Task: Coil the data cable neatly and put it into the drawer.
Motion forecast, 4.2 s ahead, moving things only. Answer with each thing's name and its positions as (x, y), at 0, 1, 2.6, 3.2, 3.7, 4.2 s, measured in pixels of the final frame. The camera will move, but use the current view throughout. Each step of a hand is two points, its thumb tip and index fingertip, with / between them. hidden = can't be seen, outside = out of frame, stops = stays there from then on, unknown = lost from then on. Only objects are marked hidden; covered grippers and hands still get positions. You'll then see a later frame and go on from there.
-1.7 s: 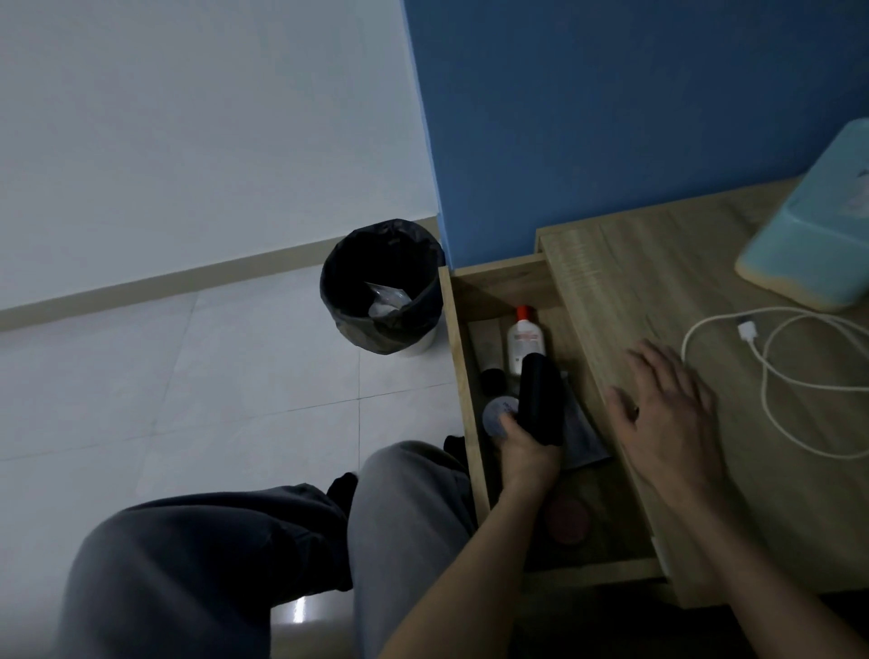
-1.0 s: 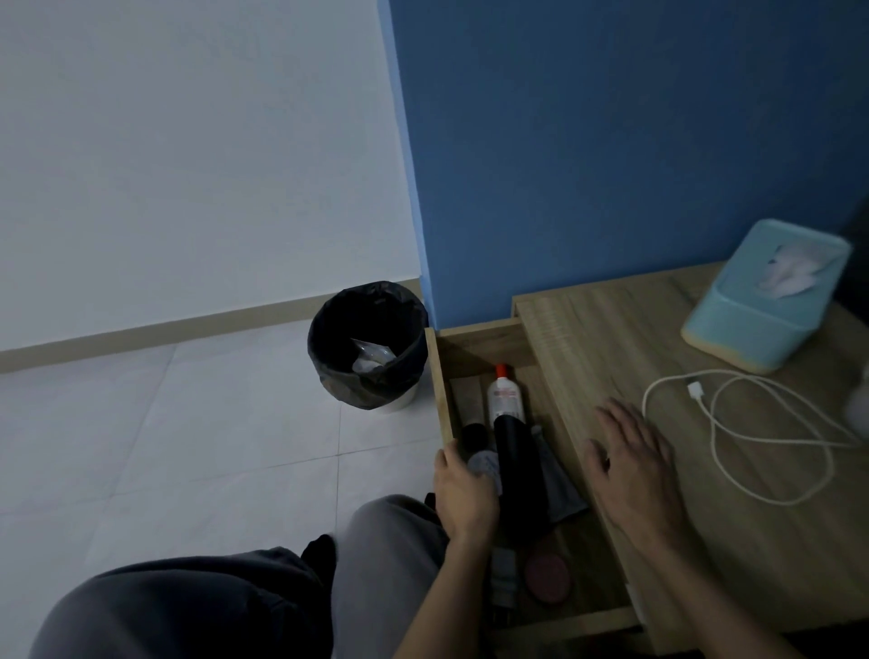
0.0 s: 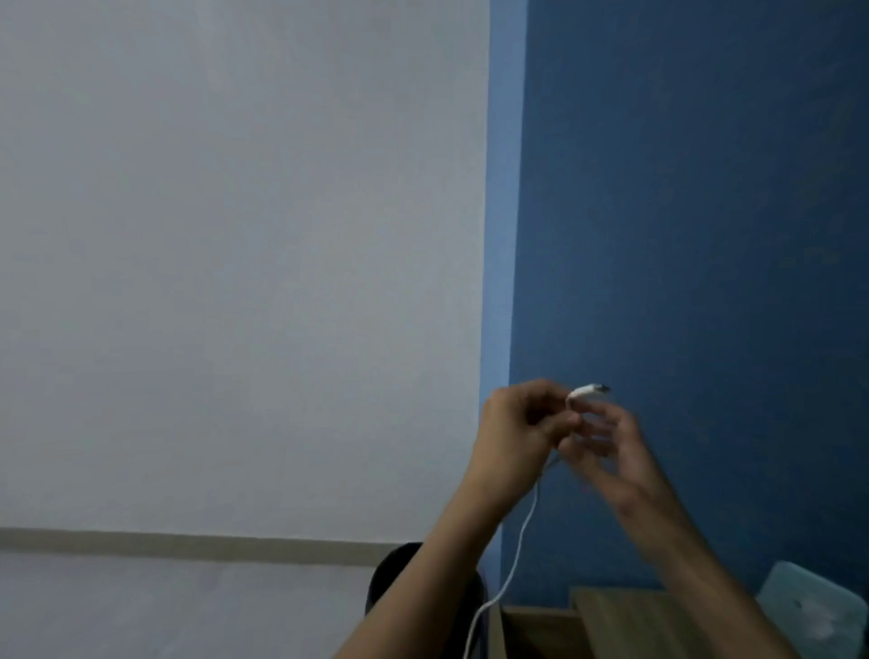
white data cable: (538, 489) (412, 204) (457, 269) (434, 223) (397, 243) (368, 271)
left hand: (570, 420)/(582, 411) (180, 132)/(290, 68) (403, 193)/(522, 29) (371, 152)/(501, 11) (376, 208)/(471, 77) (369, 200)/(440, 69)
right hand: (555, 452)/(568, 413) (331, 204)/(316, 221) unknown

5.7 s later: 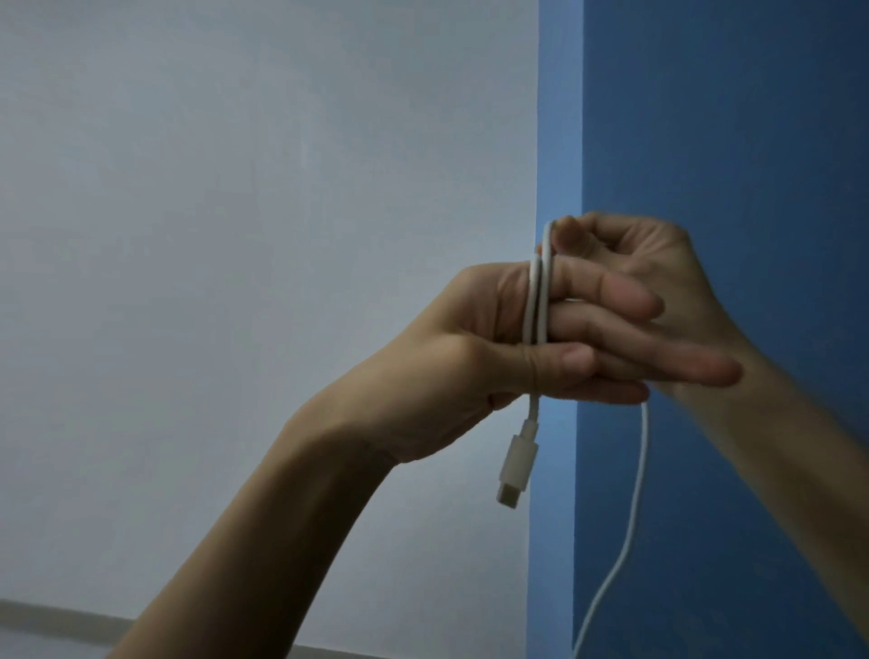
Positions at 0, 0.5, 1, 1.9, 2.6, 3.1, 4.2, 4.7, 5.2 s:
white data cable: (540, 333) (503, 318) (484, 347) (503, 379) (528, 354) (503, 344) (536, 385) (519, 372) (503, 358)
left hand: (583, 371)/(646, 340) (550, 336)/(617, 286) (520, 363)/(589, 321) (530, 391)/(577, 398) (568, 382)/(629, 375) (547, 356)/(599, 310) (570, 369)/(611, 394) (556, 394)/(619, 359) (535, 374)/(581, 362)

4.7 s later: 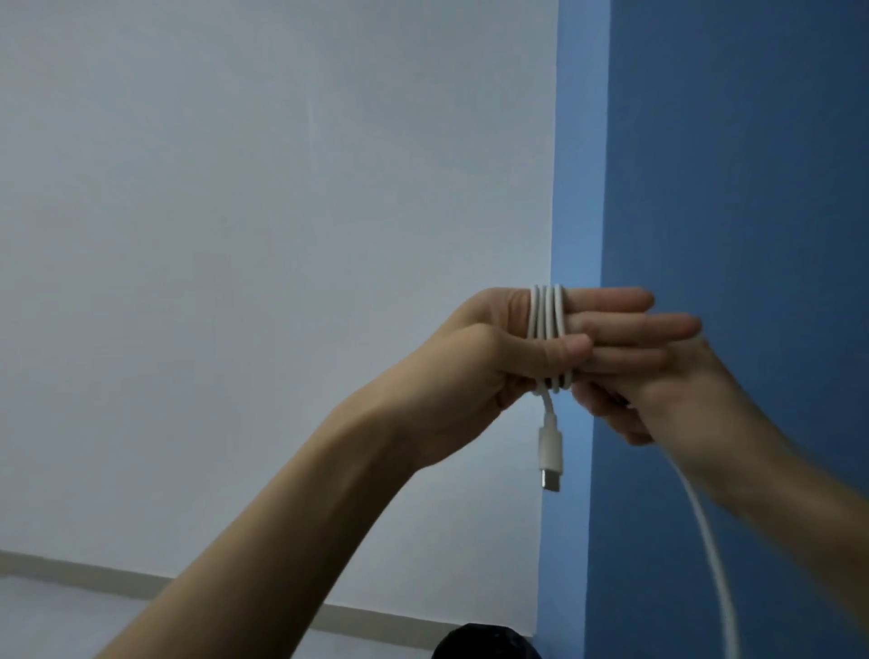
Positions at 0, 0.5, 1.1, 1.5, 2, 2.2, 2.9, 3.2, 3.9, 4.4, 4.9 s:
white data cable: (549, 334) (534, 318) (578, 348) (532, 330) (575, 372) (585, 360) (529, 326) (548, 336) (599, 387) (600, 376) (585, 377)
left hand: (591, 355)/(660, 318) (566, 336)/(617, 323) (614, 387)/(688, 344) (558, 366)/(619, 289) (594, 365)/(654, 401) (623, 386)/(690, 389) (572, 329)/(616, 294) (570, 357)/(610, 327) (640, 392)/(671, 428) (614, 374)/(624, 417) (591, 296)/(596, 403)
right hand: (558, 366)/(566, 405) (588, 409)/(580, 441) (579, 337)/(573, 343) (542, 387)/(537, 419) (596, 290)/(593, 322) (607, 319)/(568, 331) (559, 414)/(534, 432) (623, 518)/(620, 508) (625, 343)/(599, 365) (635, 323)/(576, 364) (616, 317)/(599, 370)

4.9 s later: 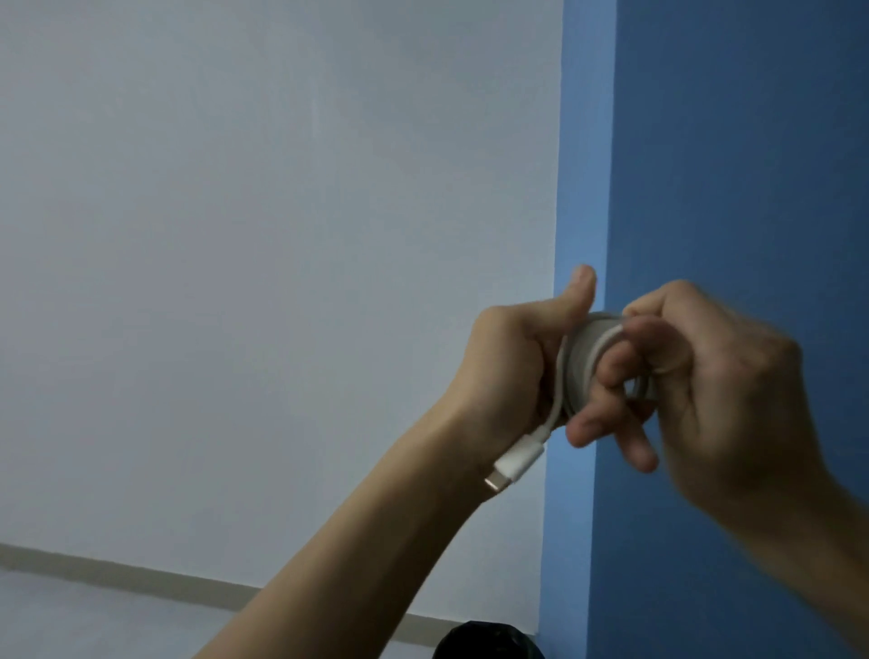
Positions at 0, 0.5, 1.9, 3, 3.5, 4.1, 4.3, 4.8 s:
white data cable: (597, 364) (567, 370) (646, 361) (645, 369) (618, 372) (620, 348) stops
left hand: (604, 283)/(609, 390) (554, 279)/(569, 351) (629, 352)/(626, 353) (631, 334)/(632, 355) (619, 355)/(630, 363) (609, 331)/(639, 324) (597, 334)/(623, 332) (599, 331)/(611, 335)
right hand: (631, 301)/(612, 358) (582, 328)/(582, 370) (684, 322)/(661, 382) (675, 319)/(670, 375) (669, 338)/(676, 377) (701, 408)/(648, 369) (637, 375)/(650, 361) (662, 342)/(673, 343)

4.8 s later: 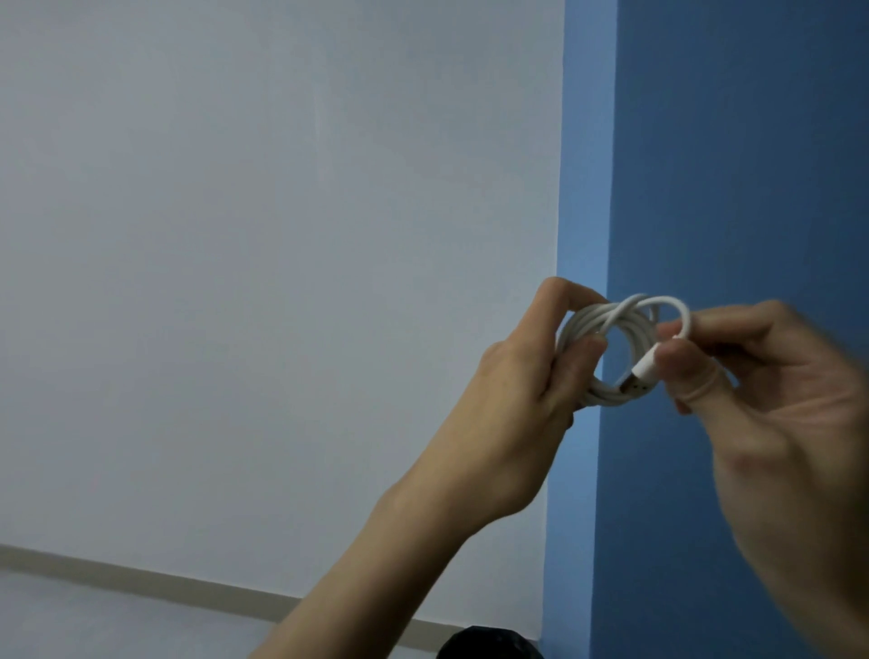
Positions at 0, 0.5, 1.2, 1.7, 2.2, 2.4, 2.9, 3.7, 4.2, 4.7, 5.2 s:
white data cable: (611, 348) (616, 356) (648, 362) (617, 376) (594, 402) (621, 384) (629, 380) (624, 399) (686, 529) outside outside
left hand: (596, 331)/(608, 334) (606, 337)/(613, 345) (635, 342)/(645, 350) (589, 373)/(603, 395) (581, 380)/(572, 414) (605, 353)/(595, 373) (607, 351)/(633, 313) (643, 397)/(654, 349) (680, 524)/(693, 499) outside outside
right hand: (658, 341)/(669, 342) (683, 349)/(662, 352) (627, 356)/(599, 336) (711, 391)/(648, 409) (689, 419)/(613, 407) (648, 389)/(619, 422) (672, 340)/(632, 398) (667, 356)/(644, 389) (737, 545)/(670, 528) outside outside

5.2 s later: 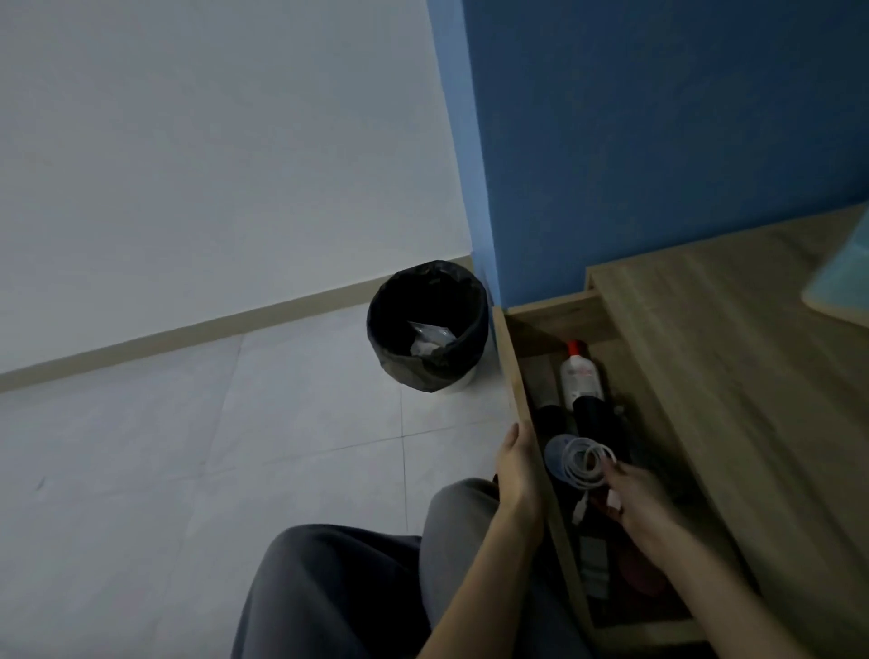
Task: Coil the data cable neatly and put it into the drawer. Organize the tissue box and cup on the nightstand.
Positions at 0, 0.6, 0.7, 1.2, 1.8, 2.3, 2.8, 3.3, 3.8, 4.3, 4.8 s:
white data cable: (585, 465) (570, 467) (570, 465) (582, 479) (625, 487) (625, 487) hidden hidden hidden hidden hidden
wooden drawer: (604, 469) (604, 469) (604, 469) (604, 469) (616, 466) (623, 459) (652, 444) (674, 443) hidden hidden hidden
light blue tissue box: (846, 279) (846, 279) (846, 279) (846, 279) (846, 279) (846, 279) (846, 279) (846, 279) outside outside outside
left hand: (533, 420)/(554, 428) (517, 424)/(552, 430) (515, 421)/(545, 429) (526, 418)/(558, 426) (536, 422)/(568, 425) (566, 412)/(591, 417) (627, 395)/(651, 403) (672, 352)/(641, 315) outside outside outside
right hand: (599, 458)/(586, 461) (582, 464)/(581, 471) (581, 462)/(581, 469) (592, 475)/(596, 457) (692, 425)/(690, 410) (716, 421)/(698, 405) (722, 409)/(695, 405) outside outside outside outside

